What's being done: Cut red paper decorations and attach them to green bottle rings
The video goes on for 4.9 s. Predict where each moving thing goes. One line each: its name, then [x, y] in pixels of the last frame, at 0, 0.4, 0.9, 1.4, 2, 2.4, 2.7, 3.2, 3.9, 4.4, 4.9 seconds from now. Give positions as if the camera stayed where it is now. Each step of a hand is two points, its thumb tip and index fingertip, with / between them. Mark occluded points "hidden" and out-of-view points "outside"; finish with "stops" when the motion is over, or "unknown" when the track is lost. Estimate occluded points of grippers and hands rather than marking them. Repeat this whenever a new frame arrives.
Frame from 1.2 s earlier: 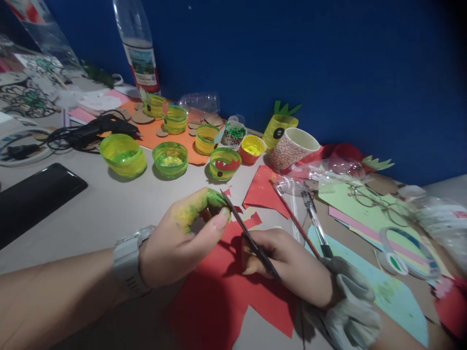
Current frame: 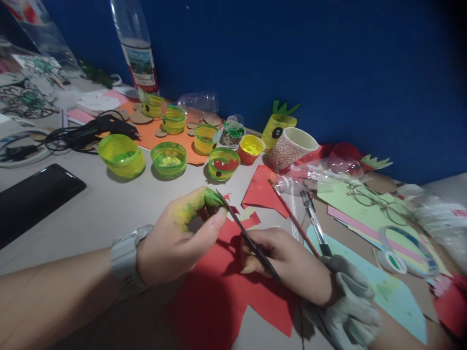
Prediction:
black-handled scissors: [247, 238] [247, 238] [248, 238] [248, 237] [274, 215] [297, 216] [295, 215] [265, 227] [259, 228] [249, 233] [249, 236]
small dark red paper cutout: [224, 204] [224, 203] [224, 204] [223, 202] [240, 221] [244, 222] [242, 221] [243, 219] [245, 215] [242, 211] [239, 206]
left hand: [220, 212]/[224, 221] [220, 211]/[224, 222] [219, 211]/[225, 220] [218, 210]/[226, 218] [235, 219]/[238, 235] [239, 226]/[238, 246] [240, 226]/[238, 241] [245, 278]/[246, 294] [240, 212]/[238, 230] [241, 207]/[237, 226] [238, 203]/[235, 219]
right hand: [233, 266]/[251, 268] [232, 268]/[253, 268] [232, 267]/[250, 268] [232, 266]/[249, 268] [249, 232]/[248, 240] [248, 223]/[248, 224] [247, 223]/[247, 227] [239, 238]/[245, 227] [282, 245]/[268, 242] [277, 252]/[249, 232] [257, 223]/[249, 211]

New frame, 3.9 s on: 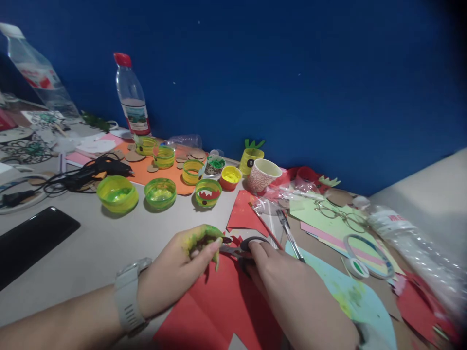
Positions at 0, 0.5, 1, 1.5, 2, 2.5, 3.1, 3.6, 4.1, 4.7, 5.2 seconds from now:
black-handled scissors: [242, 250] [233, 256] stops
small dark red paper cutout: [226, 240] [224, 236] [222, 232] [226, 243] [229, 241] [229, 241] [229, 244] [245, 230] [240, 245] [238, 245] [236, 246]
green bottle ring with red paper crown: [207, 194] [207, 194] [207, 194] [207, 194] [207, 194] [207, 194] [210, 196] [216, 222] [219, 239] [222, 243] hidden
left hand: [222, 238]/[222, 254] [223, 233]/[221, 250] [221, 230]/[220, 244] [224, 244]/[228, 261] [225, 242]/[227, 261] [211, 224]/[199, 208] [213, 209]/[213, 197] [227, 218]/[218, 204] [223, 232]/[223, 218] [228, 235]/[228, 226] unknown
right hand: [264, 264]/[252, 263] [259, 272]/[235, 255] [239, 246]/[232, 235] [233, 245]/[229, 240] [233, 240]/[231, 243] [235, 240]/[233, 246] [235, 245]/[233, 250] [251, 231]/[250, 235] [247, 242]/[246, 251] [244, 244]/[246, 251] [244, 245]/[243, 252]

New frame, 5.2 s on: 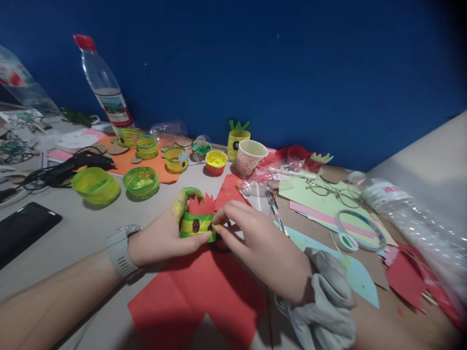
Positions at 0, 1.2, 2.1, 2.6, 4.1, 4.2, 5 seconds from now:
small dark red paper cutout: [211, 227] [207, 229] [209, 229] [207, 231] [212, 236] stops
green bottle ring with red paper crown: hidden [197, 226] [199, 227] [199, 227] [200, 231] [201, 232] [204, 233]
right hand: [220, 225]/[218, 232] [217, 227]/[215, 226] [212, 227]/[214, 221] [209, 226]/[215, 224] [204, 223]/[217, 222] [202, 227]/[217, 224] [207, 223]/[217, 230]

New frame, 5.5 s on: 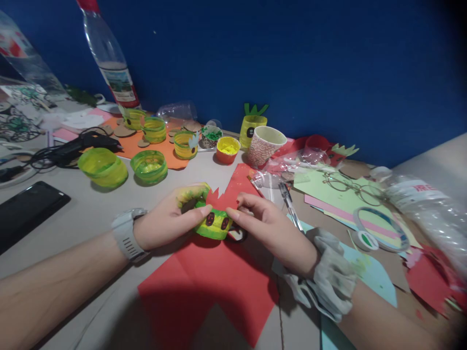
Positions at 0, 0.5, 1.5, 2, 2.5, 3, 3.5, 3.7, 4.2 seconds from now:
small dark red paper cutout: [225, 223] [220, 220] [221, 221] [221, 220] [228, 202] [221, 204] [219, 201] [219, 201] [221, 206]
green bottle ring with red paper crown: [215, 219] [211, 215] [209, 216] [211, 215] [211, 205] [202, 206] [203, 202] [203, 202] [206, 205]
black and clear pen: [290, 207] [290, 207] [290, 207] [290, 207] [290, 207] [291, 205] [312, 187] outside [326, 243]
left hand: [216, 206]/[211, 214] [215, 202]/[211, 207] [210, 203]/[211, 199] [212, 203]/[212, 202] [219, 206]/[226, 203] [217, 232]/[220, 222] [216, 233]/[213, 235] [217, 230]/[209, 232] [212, 236]/[211, 237]
right hand: [222, 208]/[236, 217] [227, 208]/[232, 213] [228, 208]/[233, 213] [229, 210]/[235, 212] [292, 161]/[277, 166] [300, 217]/[304, 225] [313, 200]/[331, 217] [341, 174]/[350, 206] [237, 208]/[246, 225]

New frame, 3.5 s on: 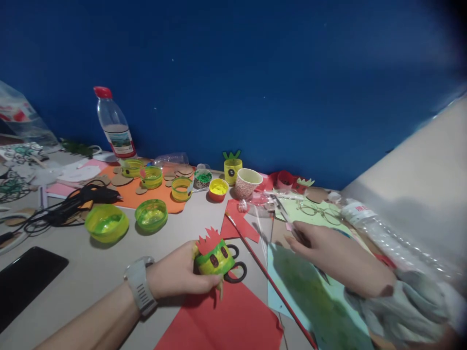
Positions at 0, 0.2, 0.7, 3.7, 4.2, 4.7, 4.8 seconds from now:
small dark red paper cutout: [225, 252] [224, 251] [226, 254] [206, 226] [212, 224] [217, 223] [217, 223]
green bottle ring with red paper crown: [215, 257] [214, 256] [215, 258] [204, 235] [211, 229] [209, 220] [209, 220]
black and clear pen: [290, 223] [370, 237] [302, 275] [310, 268] [321, 286] [319, 288] [318, 288]
left hand: [222, 278]/[220, 281] [223, 275]/[215, 278] [218, 281]/[217, 282] [208, 251]/[210, 256] [205, 240]/[206, 229] unknown
right hand: [292, 234]/[307, 247] [304, 219]/[315, 242] [238, 253]/[247, 267] [250, 242]/[247, 261] [240, 261]/[248, 276] [240, 266]/[247, 279] [240, 266]/[247, 280]

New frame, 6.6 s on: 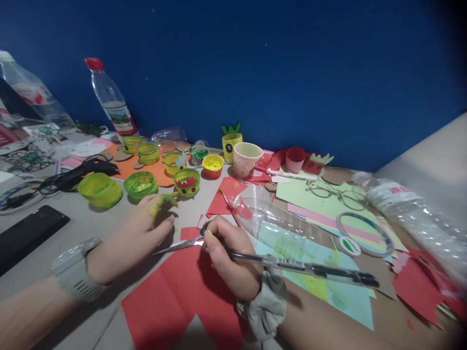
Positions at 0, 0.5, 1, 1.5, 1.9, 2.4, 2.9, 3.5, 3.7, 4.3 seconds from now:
black and clear pen: [292, 264] [299, 265] [266, 262] [315, 179] [331, 240] [287, 233] [179, 215] stops
green bottle ring with yellow stripe: [141, 187] [141, 187] [141, 187] [141, 187] [141, 187] [141, 187] [136, 188] [128, 222] [127, 224] [145, 211]
left hand: [175, 214]/[178, 206] [184, 206]/[187, 197] [151, 230]/[153, 225] [143, 223]/[146, 225] [145, 230]/[147, 231] [147, 247]/[147, 253] [149, 250]/[149, 256] [128, 256]/[113, 188] [130, 242]/[119, 192] [118, 213]/[131, 185]
right hand: [204, 234]/[211, 249] [202, 236]/[211, 249] [198, 234]/[206, 246] [289, 166]/[275, 168] [339, 223]/[313, 210] [235, 203]/[219, 198] [143, 194]/[138, 196] [127, 233]/[133, 241] [129, 238]/[129, 241] [150, 231]/[135, 203]

